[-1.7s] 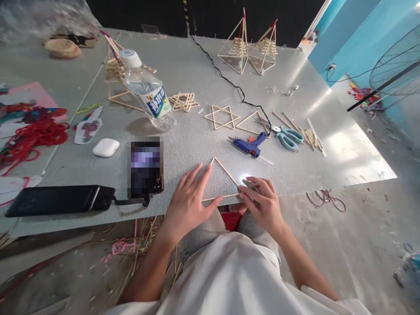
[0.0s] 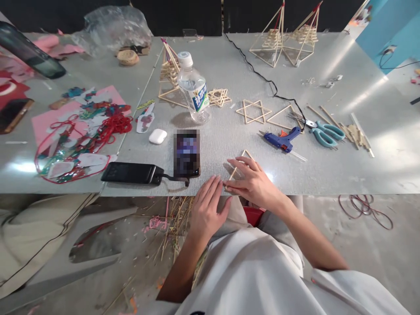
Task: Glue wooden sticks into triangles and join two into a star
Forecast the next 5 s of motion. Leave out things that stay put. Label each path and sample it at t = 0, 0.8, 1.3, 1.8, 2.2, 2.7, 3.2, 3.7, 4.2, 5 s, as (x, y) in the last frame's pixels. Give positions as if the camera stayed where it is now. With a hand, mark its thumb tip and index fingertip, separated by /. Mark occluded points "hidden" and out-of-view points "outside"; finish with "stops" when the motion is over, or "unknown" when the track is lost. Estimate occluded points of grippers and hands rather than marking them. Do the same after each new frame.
right hand: (229, 189)/(222, 184) (227, 189)/(223, 185) (228, 187)/(223, 185) (229, 186)/(223, 185) (230, 186)/(224, 186) (231, 187)/(222, 185) (231, 187)/(222, 185) (232, 187)/(222, 185) (231, 187)/(222, 185) (236, 188)/(231, 188)

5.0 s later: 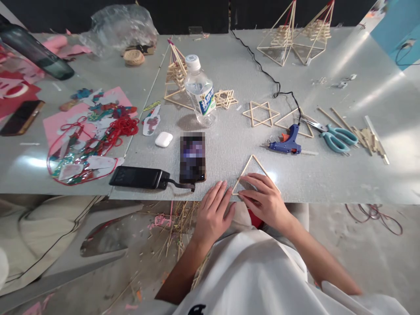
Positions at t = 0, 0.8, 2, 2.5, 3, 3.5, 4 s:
wooden stick triangle: (255, 180) (251, 195) (285, 187) (274, 165) (276, 169) (274, 163) (276, 166)
left hand: (233, 203)/(234, 187) (231, 217)/(232, 209) (245, 203)/(250, 206) (246, 179)/(248, 180) (245, 176)/(243, 177) (245, 178)/(241, 179) (247, 180)/(245, 181)
right hand: (243, 194)/(237, 194) (245, 213)/(240, 212) (289, 195)/(285, 187) (296, 177)/(289, 179) (296, 182)/(290, 181) (294, 178)/(288, 175) (296, 180)/(292, 181)

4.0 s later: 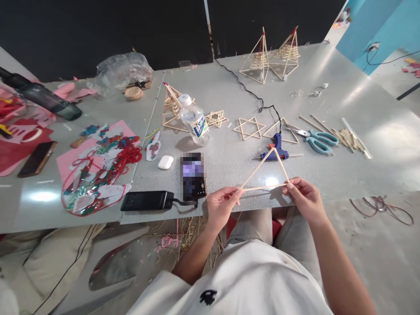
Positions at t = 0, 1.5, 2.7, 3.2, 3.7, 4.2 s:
wooden stick triangle: (268, 174) (269, 173) (266, 174) (263, 176) (258, 183) (271, 176)
left hand: (243, 190)/(242, 191) (243, 189)/(242, 189) (240, 190)/(239, 190) (239, 196)/(239, 199) (239, 189)/(238, 195) (250, 197)/(249, 196)
right hand: (287, 184)/(285, 185) (288, 184)/(285, 184) (285, 186)/(283, 187) (283, 187)/(281, 188) (286, 186)/(283, 188) (296, 182)/(292, 184)

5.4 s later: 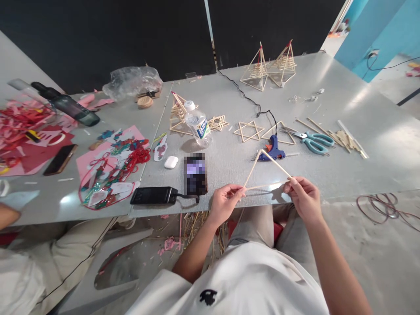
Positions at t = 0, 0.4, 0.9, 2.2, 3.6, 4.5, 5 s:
wooden stick triangle: (266, 172) (282, 168) (296, 171) (297, 172) (301, 172) (305, 171) (299, 170)
left hand: (245, 189)/(244, 191) (263, 191)/(263, 190) (283, 196)/(287, 191) (277, 191)/(274, 193) (282, 196)/(280, 197) (282, 197)/(282, 197) (278, 195)/(284, 194)
right hand: (292, 179)/(288, 182) (303, 177)/(298, 179) (319, 175)/(316, 179) (323, 179)/(318, 182) (321, 183)/(326, 196) (320, 182)/(326, 196) unknown

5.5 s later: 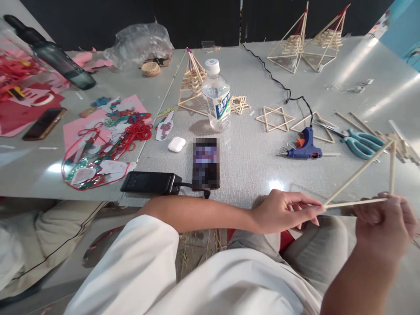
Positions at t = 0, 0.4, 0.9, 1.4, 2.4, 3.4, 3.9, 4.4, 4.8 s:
wooden stick triangle: (370, 182) (369, 185) (364, 186) (365, 182) (364, 181) (362, 175) (363, 176) (349, 174) (353, 173)
left hand: (326, 215)/(324, 209) (332, 223)/(330, 220) (334, 231)/(331, 225) (330, 221)/(328, 211) (327, 217)/(330, 210) (320, 195)/(317, 192) (325, 203)/(322, 199) (317, 193)/(320, 194) (312, 186)/(308, 189)
right hand: (378, 197)/(383, 208) (375, 195)/(368, 199) (373, 195)/(367, 197) (374, 195)/(367, 198) (367, 192)/(362, 198) (376, 195)/(374, 203) (373, 196)/(371, 201) (368, 192)/(369, 205) (386, 198)/(379, 212)

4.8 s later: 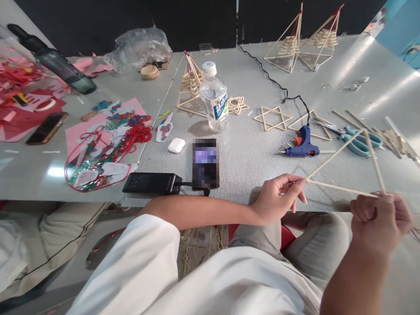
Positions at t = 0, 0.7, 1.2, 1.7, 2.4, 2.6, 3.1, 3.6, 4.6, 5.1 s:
wooden stick triangle: (352, 169) (342, 170) (344, 168) (358, 171) outside outside outside outside outside outside
left hand: (311, 183)/(308, 186) (314, 184)/(307, 189) (316, 187)/(306, 189) (297, 217)/(284, 203) (216, 146)/(204, 126) (215, 142)/(201, 125) (221, 144)/(206, 123) (221, 147)/(203, 126) (213, 139)/(202, 134) unknown
right hand: (385, 194)/(378, 208) (389, 188)/(373, 202) (391, 189)/(372, 197) (401, 190)/(387, 205) outside outside outside outside outside outside

